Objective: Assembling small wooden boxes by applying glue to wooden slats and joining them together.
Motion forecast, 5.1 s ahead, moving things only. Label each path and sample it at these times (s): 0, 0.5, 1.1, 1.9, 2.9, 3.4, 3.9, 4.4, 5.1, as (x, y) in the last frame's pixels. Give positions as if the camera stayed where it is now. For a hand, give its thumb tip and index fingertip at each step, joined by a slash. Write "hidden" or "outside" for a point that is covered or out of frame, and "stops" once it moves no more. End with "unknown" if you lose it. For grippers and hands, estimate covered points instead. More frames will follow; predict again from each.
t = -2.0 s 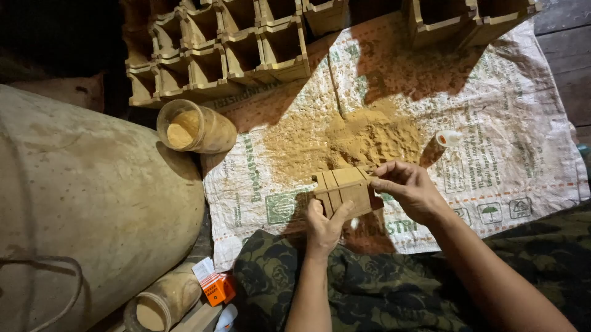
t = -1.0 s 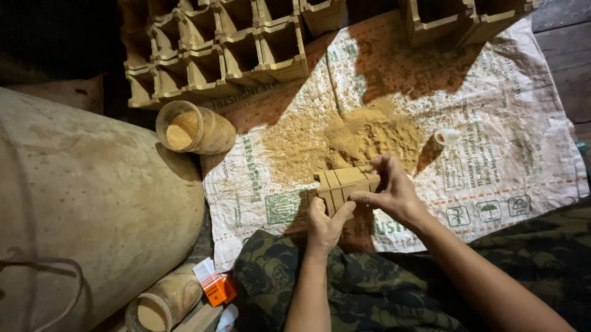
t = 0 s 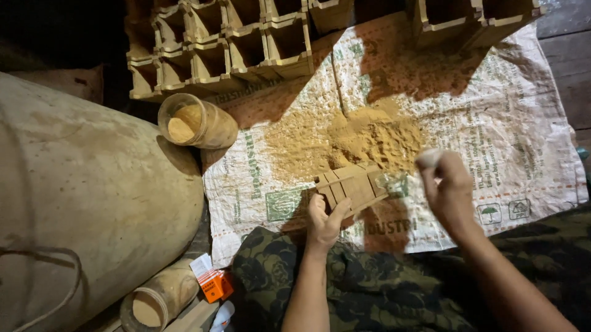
small white glue bottle: (429, 160) (379, 195) (373, 196) (372, 197) (450, 137) (444, 137) stops
left hand: (341, 203)/(332, 201) (347, 204)/(321, 199) (348, 207)/(341, 201) (350, 202)/(341, 205) (346, 207)/(336, 203) (343, 198)/(332, 197) (352, 202)/(340, 196) (348, 209)/(338, 204) (347, 201)/(343, 192)
right hand: (422, 159)/(420, 164) (387, 202)/(385, 193) (383, 203)/(382, 195) (380, 205)/(380, 196) (444, 142)/(463, 135) (396, 169)/(396, 165) (404, 160)/(404, 162) (357, 173)/(359, 176) (340, 202)/(340, 178)

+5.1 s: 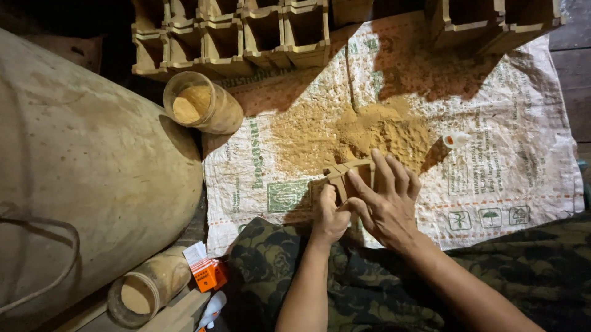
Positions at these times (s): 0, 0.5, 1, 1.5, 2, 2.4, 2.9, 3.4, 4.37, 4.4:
small slatted wooden box: (351, 181) (351, 178) (361, 184) (362, 186) (357, 185) (358, 186) (369, 192) (357, 188) stops
left hand: (352, 198)/(347, 189) (353, 199)/(348, 189) (353, 199)/(342, 193) (354, 201)/(344, 199) (357, 207)/(340, 186) (358, 213)/(355, 196) (360, 207)/(350, 199) (354, 212)/(353, 197) (369, 202)/(349, 185) (371, 201)/(348, 182)
right hand: (349, 198)/(350, 174) (350, 200)/(351, 175) (399, 144)/(401, 137) (375, 175)/(373, 175) (359, 180)/(367, 171) (358, 183)/(366, 169) (403, 150)/(408, 148) (363, 176)/(366, 176) (370, 178)/(375, 176) (365, 182)/(371, 179)

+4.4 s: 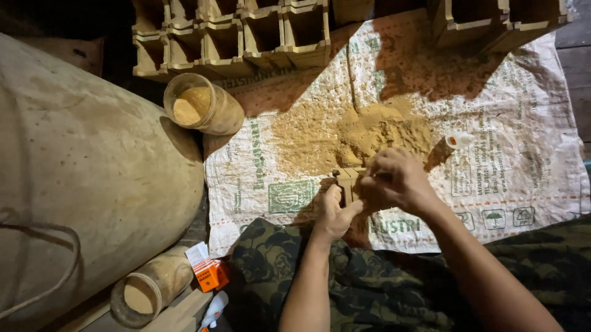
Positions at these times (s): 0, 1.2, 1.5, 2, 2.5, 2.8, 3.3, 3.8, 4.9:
left hand: (374, 202)/(350, 182) (362, 205)/(344, 195) (356, 209)/(344, 187) (349, 217)/(354, 198) (370, 201)/(355, 202) (355, 203)/(338, 202) (355, 199)/(328, 191) (361, 203)/(333, 191) (366, 203)/(342, 193)
right hand: (367, 183)/(373, 181) (404, 146)/(407, 149) (362, 178)/(362, 178) (352, 176)/(354, 170) (389, 146)/(391, 147) (398, 157)/(405, 158) (382, 177)/(384, 176) (379, 170)/(394, 161) (378, 174)/(392, 160)

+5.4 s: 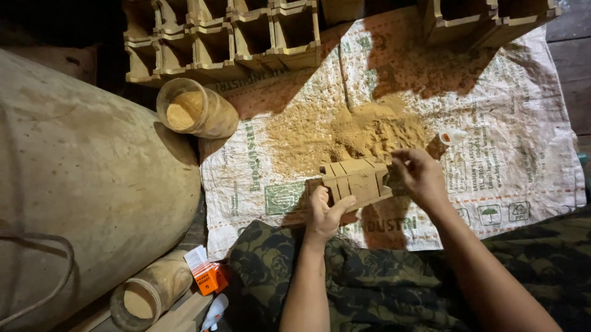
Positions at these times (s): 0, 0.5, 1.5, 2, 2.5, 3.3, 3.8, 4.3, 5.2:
left hand: (353, 202)/(331, 192) (353, 200)/(330, 190) (353, 200)/(333, 192) (354, 203)/(339, 201) (347, 201)/(333, 195) (357, 201)/(337, 203) (349, 202)/(335, 201) (359, 202)/(329, 189) (357, 203)/(337, 195)
right hand: (389, 165)/(391, 159) (397, 164)/(396, 164) (393, 177)/(395, 162) (397, 169)/(398, 158) (386, 174)/(394, 156) (371, 180)/(387, 155) (396, 172)/(402, 169) (370, 182)/(375, 180) (396, 156)/(398, 151)

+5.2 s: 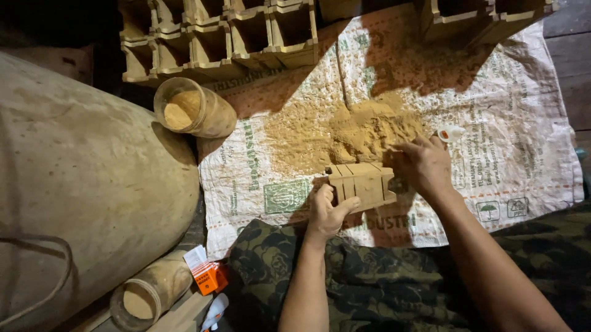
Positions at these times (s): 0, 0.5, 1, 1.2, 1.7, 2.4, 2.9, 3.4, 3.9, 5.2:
small slatted wooden box: (360, 186) (360, 188) (351, 184) (350, 188) (354, 187) (357, 182) (354, 179) (352, 178) (353, 177) (343, 178)
left hand: (356, 201)/(336, 194) (360, 199)/(335, 205) (355, 206)/(343, 194) (354, 206)/(335, 188) (357, 210)/(350, 200) (357, 195)/(328, 184) (357, 197)/(337, 199) (355, 200)/(338, 193) (359, 196)/(336, 202) (345, 205)/(342, 199)
right hand: (394, 154)/(396, 149) (396, 155)/(397, 159) (357, 176)/(357, 165) (358, 164)/(363, 166) (364, 155)/(367, 155) (389, 161)/(392, 161) (366, 164)/(385, 151) (361, 176)/(379, 153) (357, 181)/(373, 154) (347, 179)/(355, 164)

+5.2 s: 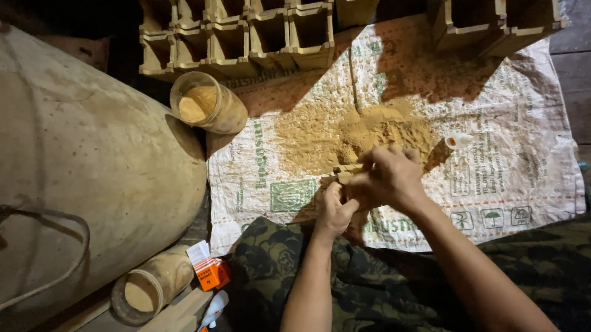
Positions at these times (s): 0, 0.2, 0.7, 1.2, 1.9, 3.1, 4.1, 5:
small slatted wooden box: (352, 180) (356, 185) (360, 187) (362, 180) (377, 190) (405, 183) (410, 185) (411, 182)
small white glue bottle: (457, 141) (457, 141) (457, 141) (457, 141) (472, 128) (419, 194) (405, 203) (404, 206)
left hand: (353, 206)/(350, 201) (360, 205)/(347, 205) (358, 206)/(342, 206) (361, 192)/(333, 196) (351, 198)/(356, 200) (349, 189)/(377, 205) (351, 193)/(397, 190) (356, 196)/(394, 190)
right hand: (357, 180)/(365, 165) (365, 161)/(366, 159) (365, 155)/(371, 155) (458, 158)/(496, 151) (453, 126)/(471, 139) (416, 194)/(422, 185) (408, 201)/(408, 197) (407, 204)/(405, 201)

